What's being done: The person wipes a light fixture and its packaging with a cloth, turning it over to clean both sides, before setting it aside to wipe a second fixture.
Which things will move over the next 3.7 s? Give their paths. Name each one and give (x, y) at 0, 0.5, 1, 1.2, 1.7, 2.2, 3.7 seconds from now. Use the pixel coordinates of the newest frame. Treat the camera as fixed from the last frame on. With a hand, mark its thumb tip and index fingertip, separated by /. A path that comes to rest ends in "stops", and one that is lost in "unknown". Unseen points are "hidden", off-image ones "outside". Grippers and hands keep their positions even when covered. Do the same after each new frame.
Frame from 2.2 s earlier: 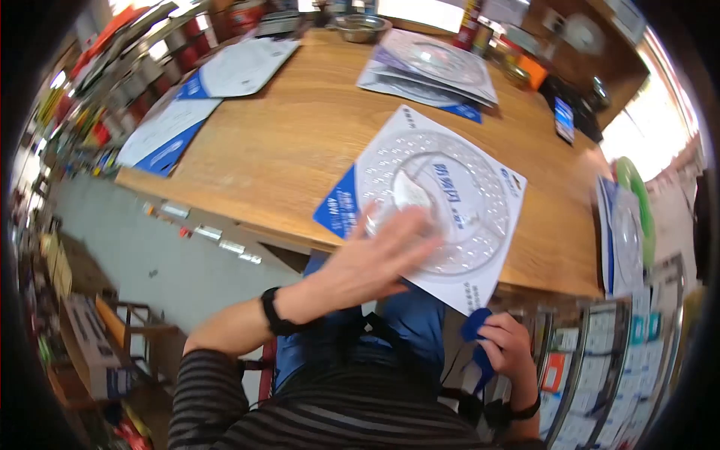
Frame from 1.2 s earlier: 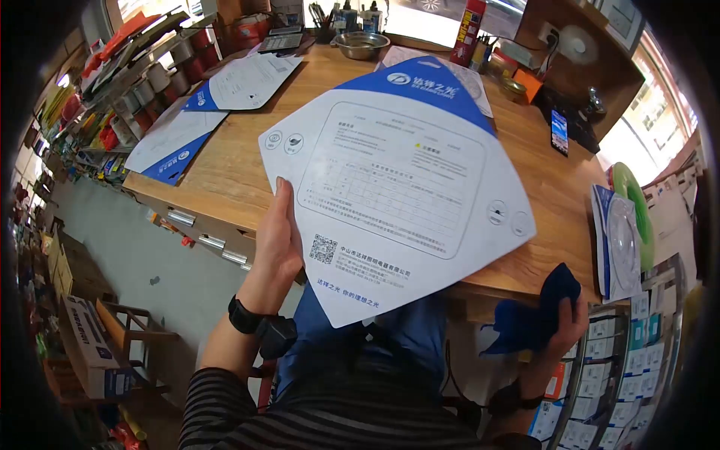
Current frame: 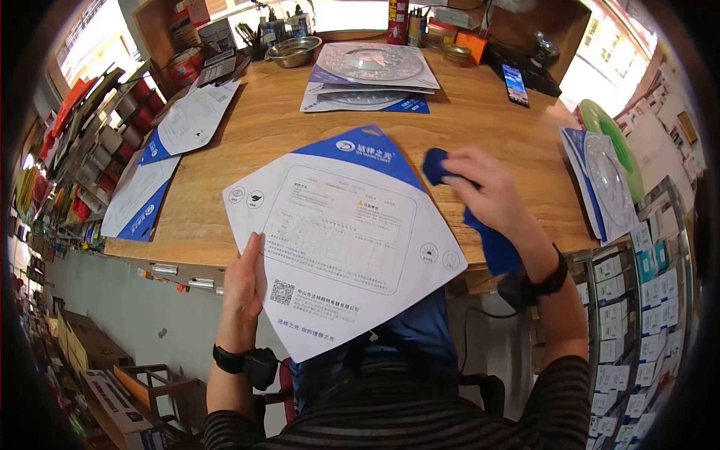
packaged round LED light on white and blue card: (341, 234) (345, 243) (300, 237) (232, 218) (149, 181) (152, 174) (147, 172)
blue cloth: (478, 219) (452, 207) (465, 197) (464, 198) (459, 188) (454, 175) (425, 188)
left hand: (249, 232)/(266, 227) (262, 239)/(268, 229) (201, 256)/(213, 250) (150, 258)/(161, 247) (106, 217)/(114, 208) (112, 205)/(121, 198) (321, 73)/(333, 82)
right hand: (448, 179)/(444, 166) (413, 173)/(405, 165) (444, 171)/(439, 161) (448, 174)/(443, 163) (449, 174)/(445, 163) (452, 175)/(447, 162) (391, 157)/(392, 146)

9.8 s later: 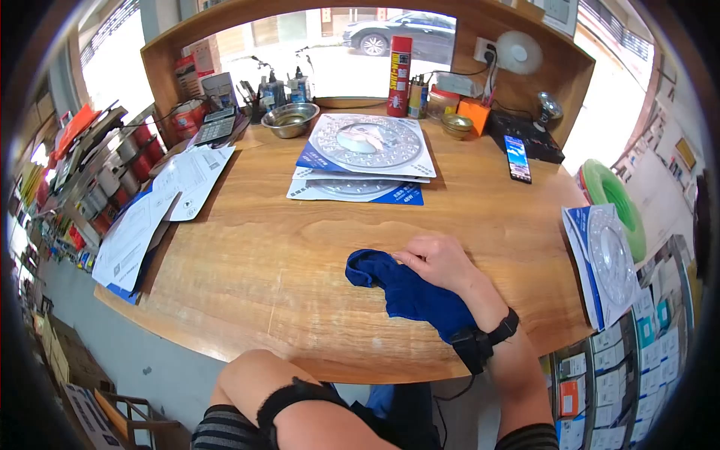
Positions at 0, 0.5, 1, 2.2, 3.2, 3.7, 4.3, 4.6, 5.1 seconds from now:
packaged round LED light on white and blue card: (366, 144) (366, 144) (366, 144) (366, 144) (366, 144) (366, 144) (366, 144) (361, 141) (331, 218)

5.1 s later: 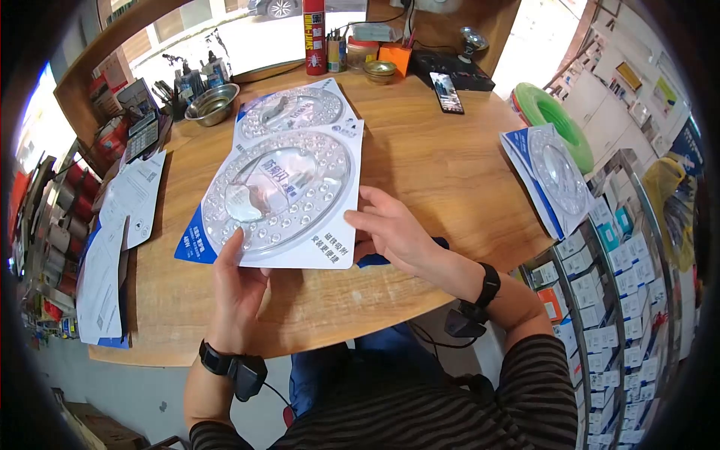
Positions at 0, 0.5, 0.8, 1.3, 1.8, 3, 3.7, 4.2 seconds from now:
blue cloth: (377, 258) (425, 236) (479, 248) (526, 294) (426, 373) (508, 292) (492, 265) (481, 248)
packaged round LED light on white and blue card: (279, 193) (293, 261) (308, 251) (314, 243) (314, 243) (310, 241) stops
left hand: (234, 231)/(249, 221) (221, 286)/(237, 278) (238, 263)/(249, 259) (221, 265)/(210, 248) (420, 384)/(425, 355) (345, 333)/(349, 305) (305, 332)/(309, 314) (376, 337)/(383, 308)
right hand: (349, 213)/(342, 198) (439, 233)/(439, 223) (507, 236)/(505, 221) (539, 278)/(536, 259) (444, 361)/(435, 356) (475, 326)/(473, 318) (469, 248)/(473, 238) (457, 251)/(463, 225)

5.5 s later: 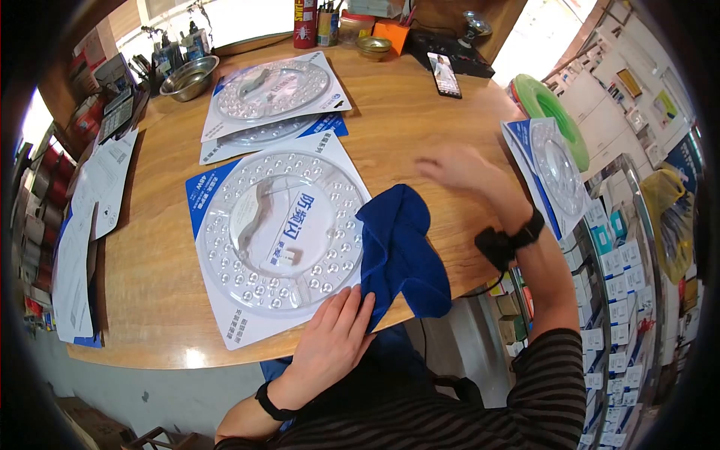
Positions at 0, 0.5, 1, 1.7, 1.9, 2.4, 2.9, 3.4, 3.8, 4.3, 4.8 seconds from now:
blue cloth: (402, 253) (402, 253) (402, 253) (402, 253) (402, 253) (388, 250) (383, 202) (338, 279) (357, 273) (274, 295) (392, 240)
left hand: (369, 337)/(371, 297) (366, 338)/(370, 300) (360, 325)/(370, 298) (364, 333)/(371, 300) (365, 339)/(370, 300) (319, 346)/(312, 319) (311, 342)/(293, 320) (306, 350)/(289, 329) (244, 351)/(236, 337) (233, 349)/(232, 338) (233, 348)/(233, 335)
right hand: (422, 169)/(420, 164) (456, 102)/(453, 89) (450, 83)/(447, 76) (439, 78)/(443, 66) (413, 105)/(413, 104) (415, 298)/(406, 272) (379, 247)/(376, 221) (325, 349)/(314, 331) (342, 331)/(338, 311) (273, 361)/(259, 341) (391, 281)/(389, 267)

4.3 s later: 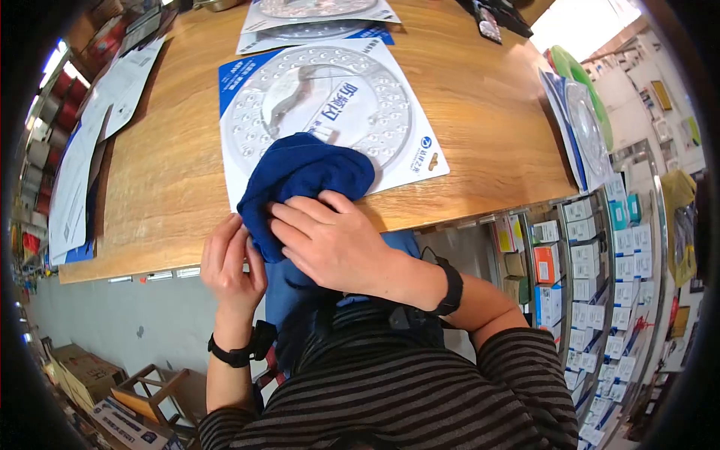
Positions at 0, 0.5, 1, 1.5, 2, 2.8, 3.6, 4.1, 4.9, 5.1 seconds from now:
blue cloth: (302, 180) (432, 143) (307, 185) (278, 166) (266, 173) (298, 232) (452, 247) (524, 199) (435, 176) (434, 152)
left hand: (245, 239)/(246, 224) (245, 238)/(248, 220) (246, 242)/(237, 234) (238, 247)/(219, 223) (224, 278)/(222, 258) outside/(421, 443) (533, 175)/(522, 190) (414, 237)/(422, 189) (383, 241)/(392, 203) (387, 241)/(392, 204)
right hand: (292, 252)/(281, 224) (433, 177)/(432, 162) (268, 242)/(257, 216) (249, 241)/(240, 221) (254, 256)/(245, 240) (345, 265)/(328, 255) (462, 303)/(438, 304) (485, 254)/(469, 236) (414, 164)/(416, 143) (418, 127)/(412, 111)

